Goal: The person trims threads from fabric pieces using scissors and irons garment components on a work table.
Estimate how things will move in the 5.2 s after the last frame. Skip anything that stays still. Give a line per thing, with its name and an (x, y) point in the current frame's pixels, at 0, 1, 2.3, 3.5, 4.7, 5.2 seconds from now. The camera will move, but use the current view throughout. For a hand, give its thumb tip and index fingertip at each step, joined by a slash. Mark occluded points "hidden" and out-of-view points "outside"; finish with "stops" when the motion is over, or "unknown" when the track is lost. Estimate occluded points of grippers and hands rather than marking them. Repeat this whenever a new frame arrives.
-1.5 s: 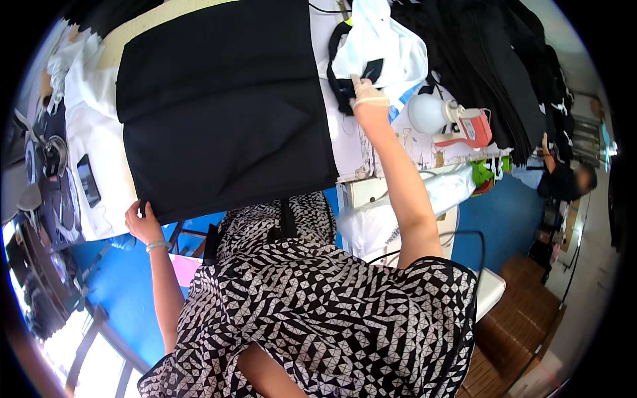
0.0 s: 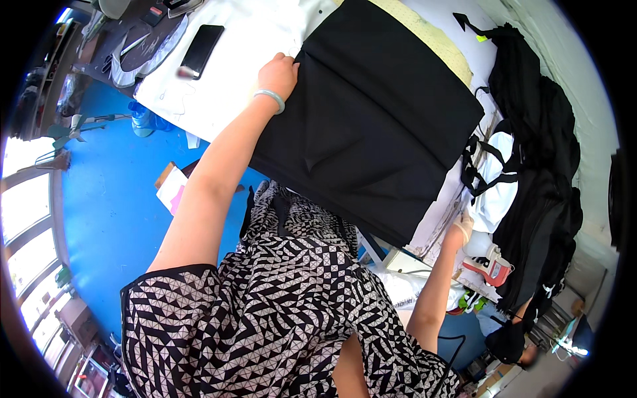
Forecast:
stack of black fabric pieces: (370, 124) (349, 103) (346, 96) stops
metal thread snips: hidden (420, 122) (341, 75) (316, 88) (324, 74) (318, 53)
left hand: (297, 62)/(292, 62) (308, 69)/(302, 69) (252, 67)/(241, 58) (277, 69)/(279, 73) (264, 53)/(268, 56) (291, 73)/(288, 73)
right hand: (458, 214)/(464, 208) (418, 134)/(414, 113) (340, 82)/(340, 75) (314, 96)/(321, 81) (320, 76)/(326, 66) (316, 54)/(321, 54)

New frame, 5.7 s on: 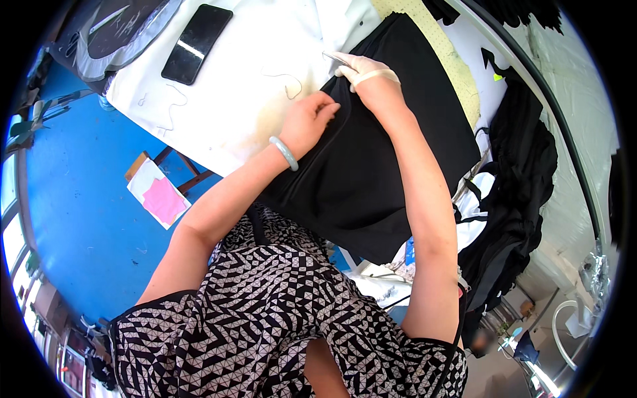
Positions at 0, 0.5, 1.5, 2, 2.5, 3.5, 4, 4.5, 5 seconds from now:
metal thread snips: (338, 60) (355, 80) (349, 58) (350, 84) (349, 87) (440, 195) (417, 149) (379, 105) (383, 115)
left hand: (336, 111)/(332, 108) (310, 91)/(300, 94) (343, 102)/(339, 100) (325, 90)/(323, 93) (326, 87)/(324, 91) (320, 73)/(315, 64) (354, 142)/(354, 128) (317, 88)/(312, 83) (329, 110)/(330, 90)
right hand: (341, 69)/(336, 56) (356, 85)/(358, 74) (355, 65)/(350, 59) (352, 90)/(355, 77) (350, 87)/(356, 83) (438, 192)/(439, 180) (409, 148)/(408, 128) (367, 102)/(380, 86) (373, 115)/(376, 98)

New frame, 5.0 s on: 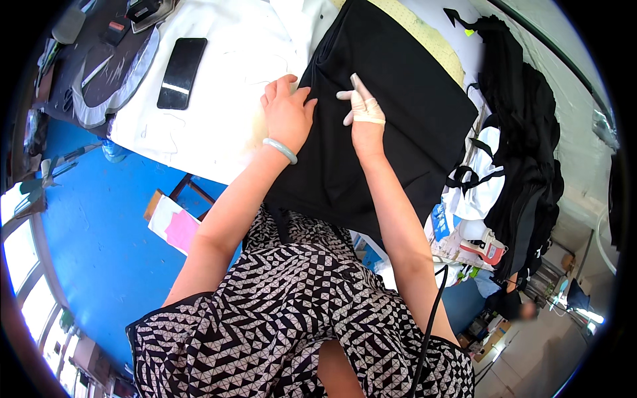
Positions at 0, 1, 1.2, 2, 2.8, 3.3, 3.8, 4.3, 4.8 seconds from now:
stack of black fabric pieces: (370, 129) (383, 138) (383, 138) (383, 138) (383, 138) (383, 138) (383, 138) (383, 152) (369, 151)
metal thread snips: (357, 86) (437, 207) (443, 251) stops
left hand: (311, 100)/(306, 82) (376, 160)/(384, 138) (352, 143)/(355, 118) (373, 136)/(379, 115) (391, 172)/(408, 156) (360, 208)/(374, 179) (351, 234)/(367, 200) (358, 275)/(363, 265) (230, 201)/(239, 189)
right hand: (352, 92)/(351, 77) (419, 197)/(432, 192) (446, 206)/(464, 199) (484, 332)/(486, 344) outside (479, 218)/(485, 206) (460, 141)/(470, 129) (482, 150)/(485, 143) (467, 158)/(471, 150)

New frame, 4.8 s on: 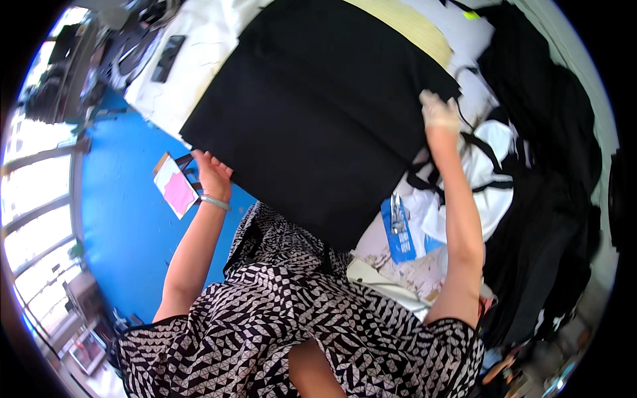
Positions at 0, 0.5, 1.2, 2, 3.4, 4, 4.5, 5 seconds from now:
stack of black fabric pieces: (318, 114) (310, 118) (320, 112) (306, 122) (318, 112) (307, 116) (297, 128) (290, 134)
left hand: (198, 150)/(212, 146) (196, 158)/(192, 157) (183, 150)/(199, 140) (270, 177)/(271, 156) (307, 203)/(312, 193) (209, 89)/(198, 80) (204, 88)/(197, 86) (240, 177)/(252, 157)
right hand: (417, 111)/(420, 102) (390, 139)/(388, 133) (419, 105)/(420, 97) (400, 102)/(403, 87) (416, 91)/(425, 75) (399, 108)/(416, 90) (330, 229)/(344, 203) (346, 226)/(345, 198)

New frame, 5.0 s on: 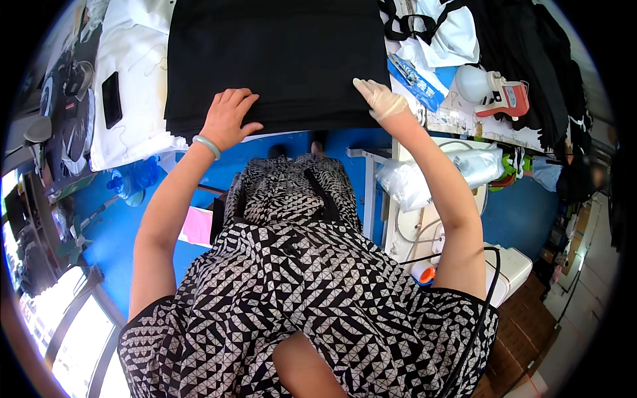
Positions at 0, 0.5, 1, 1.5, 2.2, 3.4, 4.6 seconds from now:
stack of black fabric pieces: (277, 58) (281, 57) (287, 42) (288, 33) (274, 48) (288, 51) (293, 81)
left hand: (255, 124)/(255, 96) (213, 101)/(219, 82) (232, 135)/(237, 123) (219, 148)/(201, 151) (270, 132)/(274, 131) (281, 123)/(285, 118) (278, 122)/(283, 117)
right hand: (374, 109)/(357, 81) (374, 70)/(362, 54) (381, 121)/(369, 104) (348, 1)/outside outside outside outside

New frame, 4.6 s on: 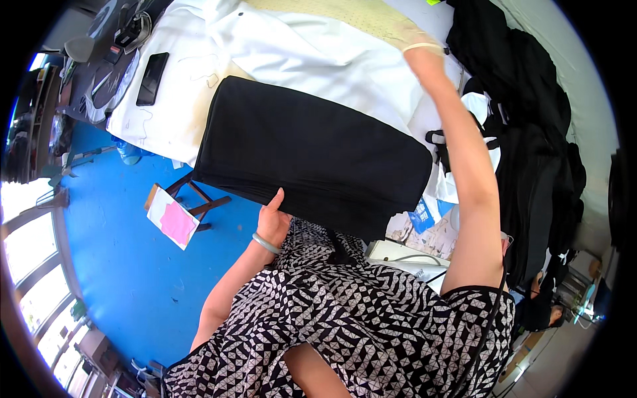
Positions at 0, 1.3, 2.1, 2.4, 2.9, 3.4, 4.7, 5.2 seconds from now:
stack of black fabric pieces: (314, 154) (314, 77) (284, 116) (281, 128) (289, 131) (287, 126) (293, 106) (282, 102)
metal thread snips: (402, 192) (402, 192) (402, 192) (402, 192) (402, 192) (402, 192) (374, 170) (488, 279)
left hand: (283, 190)/(289, 184) (278, 109)/(270, 80) (195, 188)/(205, 182) (209, 188)/(217, 184) (302, 216)/(303, 213) (322, 232)/(318, 220) (327, 153)/(320, 153) (307, 141)/(303, 142)
right hand: (393, 42)/(396, 38) (365, 136)/(368, 119) (348, 134)/(346, 124) (330, 189)/(329, 187) (373, 105)/(372, 96) (357, 132)/(351, 129) (380, 181)/(380, 176) (490, 285)/(492, 284)

